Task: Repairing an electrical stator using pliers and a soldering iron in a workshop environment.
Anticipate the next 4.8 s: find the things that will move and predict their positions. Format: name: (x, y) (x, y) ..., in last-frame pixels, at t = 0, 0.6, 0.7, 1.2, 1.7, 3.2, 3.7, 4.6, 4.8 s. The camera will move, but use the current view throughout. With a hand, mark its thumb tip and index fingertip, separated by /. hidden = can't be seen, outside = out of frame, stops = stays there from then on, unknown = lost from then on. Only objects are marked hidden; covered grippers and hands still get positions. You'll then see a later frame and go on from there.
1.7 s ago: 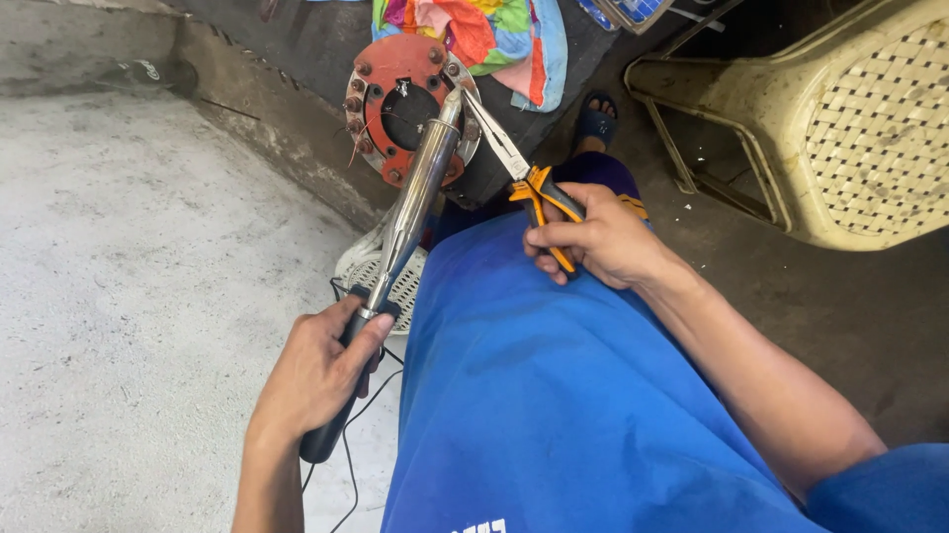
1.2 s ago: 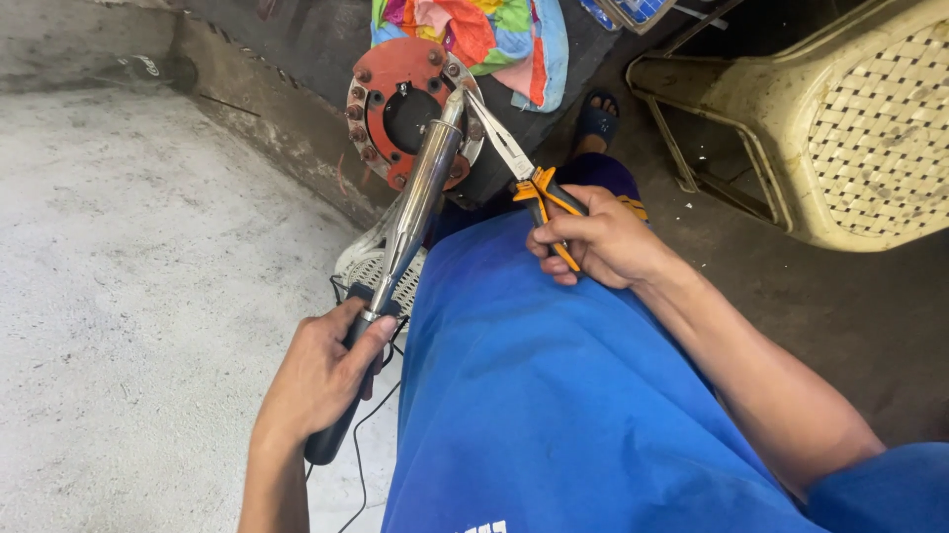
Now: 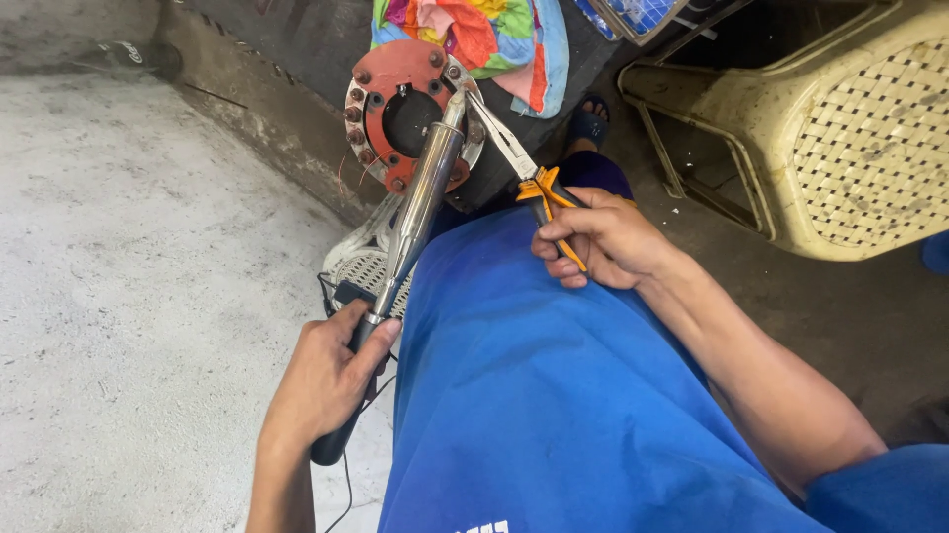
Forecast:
left hand: (395, 324)/(367, 303) (396, 320)/(370, 300) (396, 320)/(370, 299) (399, 321)/(379, 304) (398, 319)/(379, 304) (398, 324)/(389, 343) stops
right hand: (542, 234)/(555, 226) (533, 241)/(541, 233) (535, 238)/(542, 229) (546, 231)/(560, 220) (548, 234)/(560, 222) (536, 240)/(536, 235) (548, 229)/(552, 224) (536, 240)/(528, 233) (537, 239)/(530, 233)

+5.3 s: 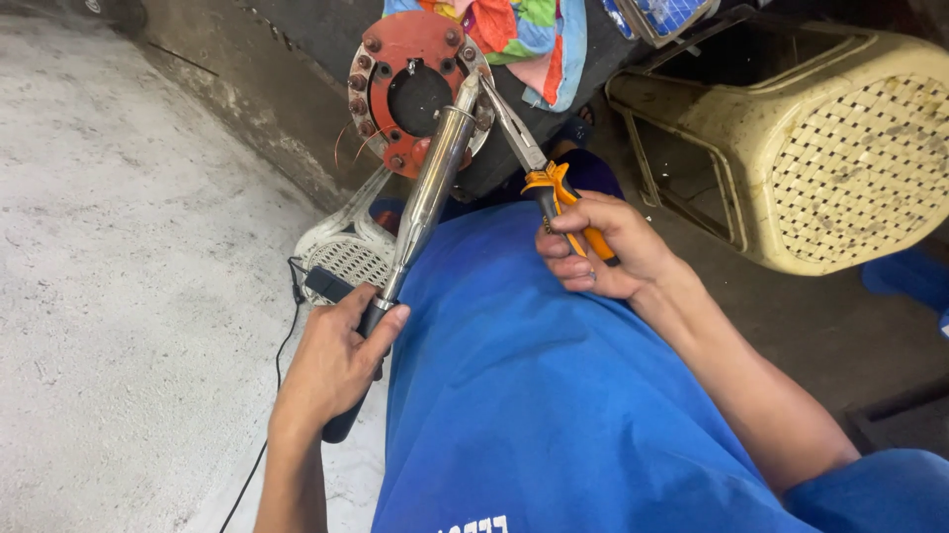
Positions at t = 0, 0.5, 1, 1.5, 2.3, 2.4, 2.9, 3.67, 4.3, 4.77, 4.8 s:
large silver soldering iron with black handle: (406, 249) (406, 250) (406, 249) (409, 248) (414, 251) (414, 250) (419, 257) (422, 265) (428, 265) stops
long-nose pliers with orange and black handles: (544, 176) (540, 178) (546, 176) (534, 174) (578, 38) (581, 36) (576, 37) (576, 37) (576, 37) (585, 20) (589, 18)
left hand: (401, 315)/(388, 331) (400, 315)/(387, 330) (398, 314)/(382, 327) (403, 313)/(386, 322) (411, 309)/(394, 292) (412, 309)/(393, 291) (420, 311)/(417, 318) (422, 321)/(416, 325) (429, 321)/(422, 333) (435, 326)/(434, 332) (435, 326)/(437, 338)
right hand: (555, 223)/(551, 220) (553, 225)/(548, 225) (570, 218)/(546, 217) (545, 222)/(525, 222) (560, 108)/(591, 87) (562, 118)/(590, 87) (591, 78)/(602, 50) (619, 68)/(621, 46) (628, 73)/(633, 51) (584, 96)/(606, 46) (597, 92)/(613, 43)

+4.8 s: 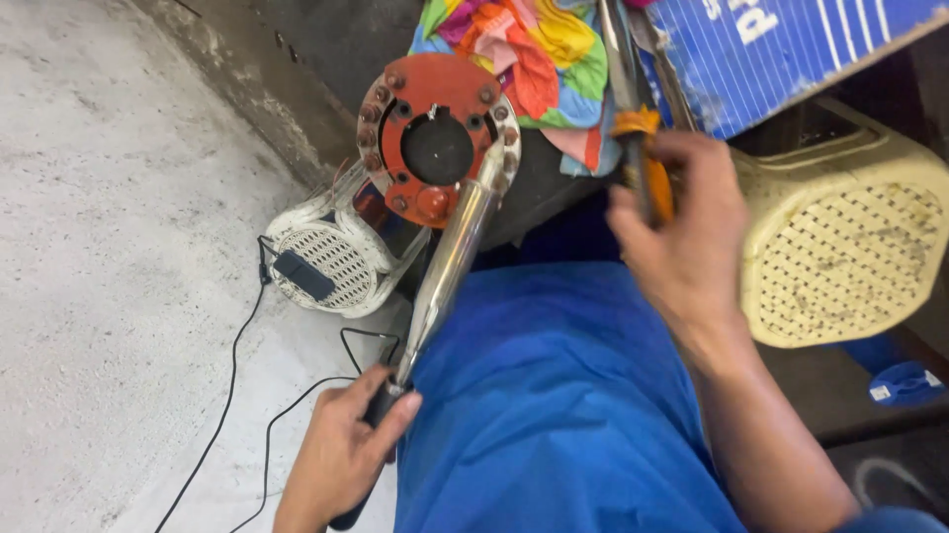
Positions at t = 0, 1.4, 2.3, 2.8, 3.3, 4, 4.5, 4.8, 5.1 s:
large silver soldering iron with black handle: (421, 326) (419, 353) (423, 357) (419, 359) (419, 354) (364, 314) (223, 254) (175, 238) (177, 241)
long-nose pliers with orange and black handles: (635, 121) (586, 231) (585, 239) (588, 271) (578, 277) (619, 106) (622, 118) stops
left hand: (416, 397)/(415, 401) (412, 414)/(396, 410) (419, 411)/(405, 411) (413, 414)/(400, 407) (412, 413)/(400, 406) (362, 382)/(371, 382) (219, 342)/(238, 349) (172, 321)/(189, 342) (172, 313)/(180, 338)
right hand: (626, 192)/(652, 149) (617, 284)/(576, 288) (618, 286)/(575, 287) (630, 321)/(629, 318) (620, 325)/(614, 329) (598, 173)/(641, 140) (475, 239)/(487, 221) (486, 209)/(489, 208) (487, 188)/(484, 205)

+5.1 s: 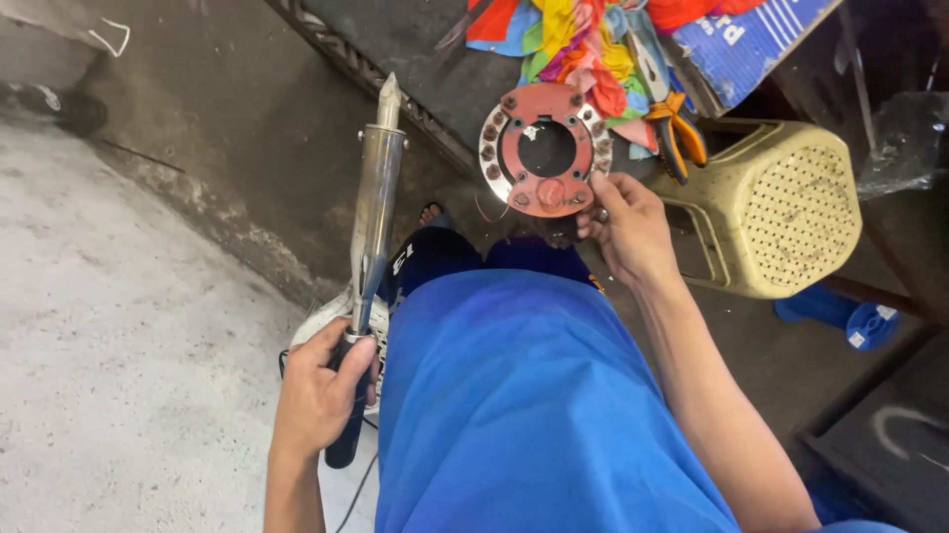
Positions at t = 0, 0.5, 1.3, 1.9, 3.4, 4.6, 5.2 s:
large silver soldering iron with black handle: (366, 271) (349, 263) (354, 249) (362, 246) (345, 259) (340, 265) (338, 269)
red ring-shaped stator plate with metal studs: (546, 150) (614, 137) (721, 187) (717, 204) (725, 213) (700, 266) (633, 230)
left hand: (374, 336)/(370, 370) (359, 332)/(357, 361) (357, 329)/(357, 351) (364, 323)/(364, 348) (354, 323)/(357, 334) (352, 330)/(356, 359) (350, 336)/(356, 348)
right hand: (596, 174)/(593, 190) (661, 175)/(655, 205) (778, 291)/(777, 282) (786, 323)/(785, 312) (846, 236)/(798, 233) (816, 245)/(755, 214) (766, 226)/(736, 245)

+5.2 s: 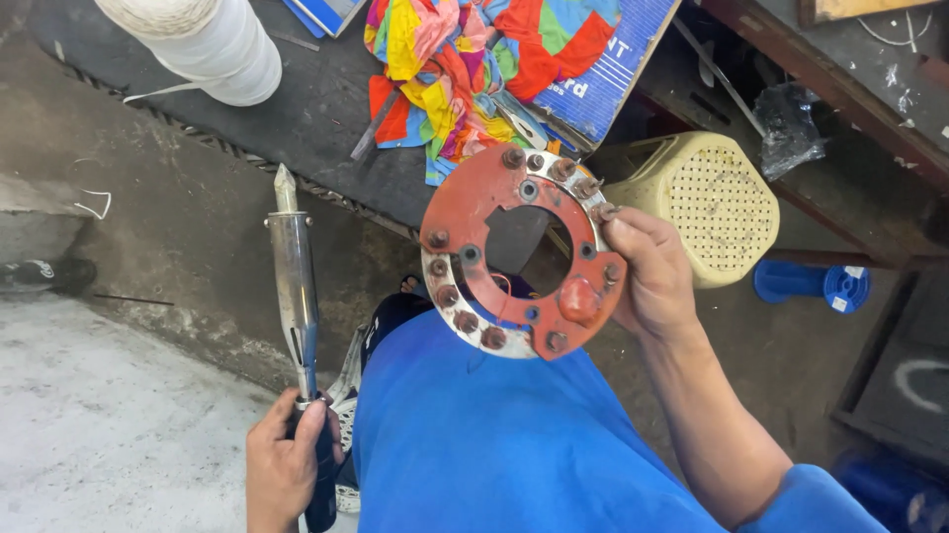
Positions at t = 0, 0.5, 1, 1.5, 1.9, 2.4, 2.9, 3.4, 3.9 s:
large silver soldering iron with black handle: (302, 345) (322, 363) (397, 366) (451, 416) (441, 469) outside (606, 507) (520, 486) (504, 472)
red ring-shaped stator plate with metal studs: (523, 252) (472, 202) (464, 207) stops
left hand: (322, 400)/(331, 411) (352, 411)/(365, 437) (437, 405)/(454, 432) (487, 426)/(503, 444) (482, 481)/(469, 491) outside (583, 488)/(582, 479) (504, 487)/(502, 468) (486, 465)/(489, 457)
right hand: (611, 224)/(599, 243) (518, 192)/(515, 208) (546, 180)/(542, 181) (535, 255)/(524, 253) (513, 415)/(504, 406) (545, 487)/(539, 476) (617, 364)/(611, 357) (572, 283)/(567, 280) (535, 305)/(532, 302)

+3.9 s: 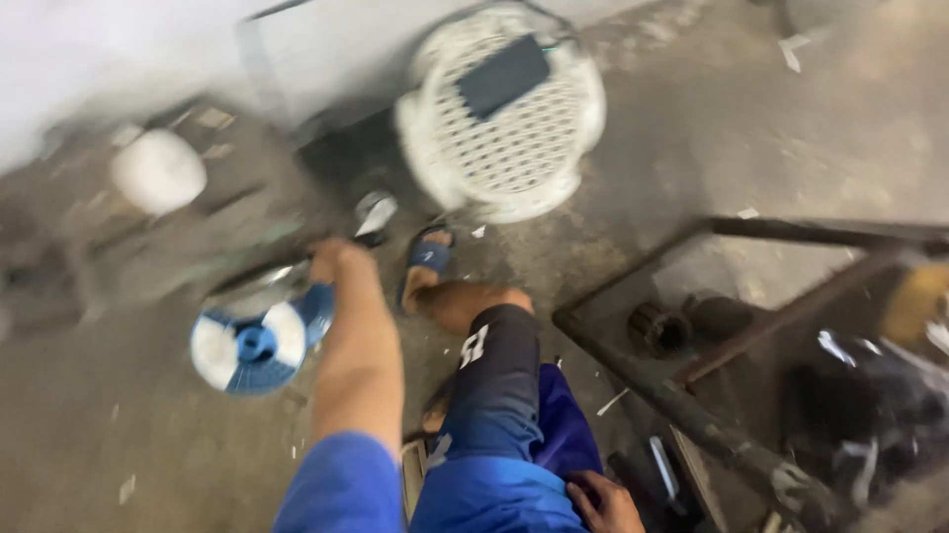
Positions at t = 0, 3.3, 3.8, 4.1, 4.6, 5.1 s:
large silver soldering iron with black handle: (289, 271) hidden hidden hidden outside outside
right hand: (567, 486)/(563, 476) (601, 522)/(591, 513) outside outside outside outside

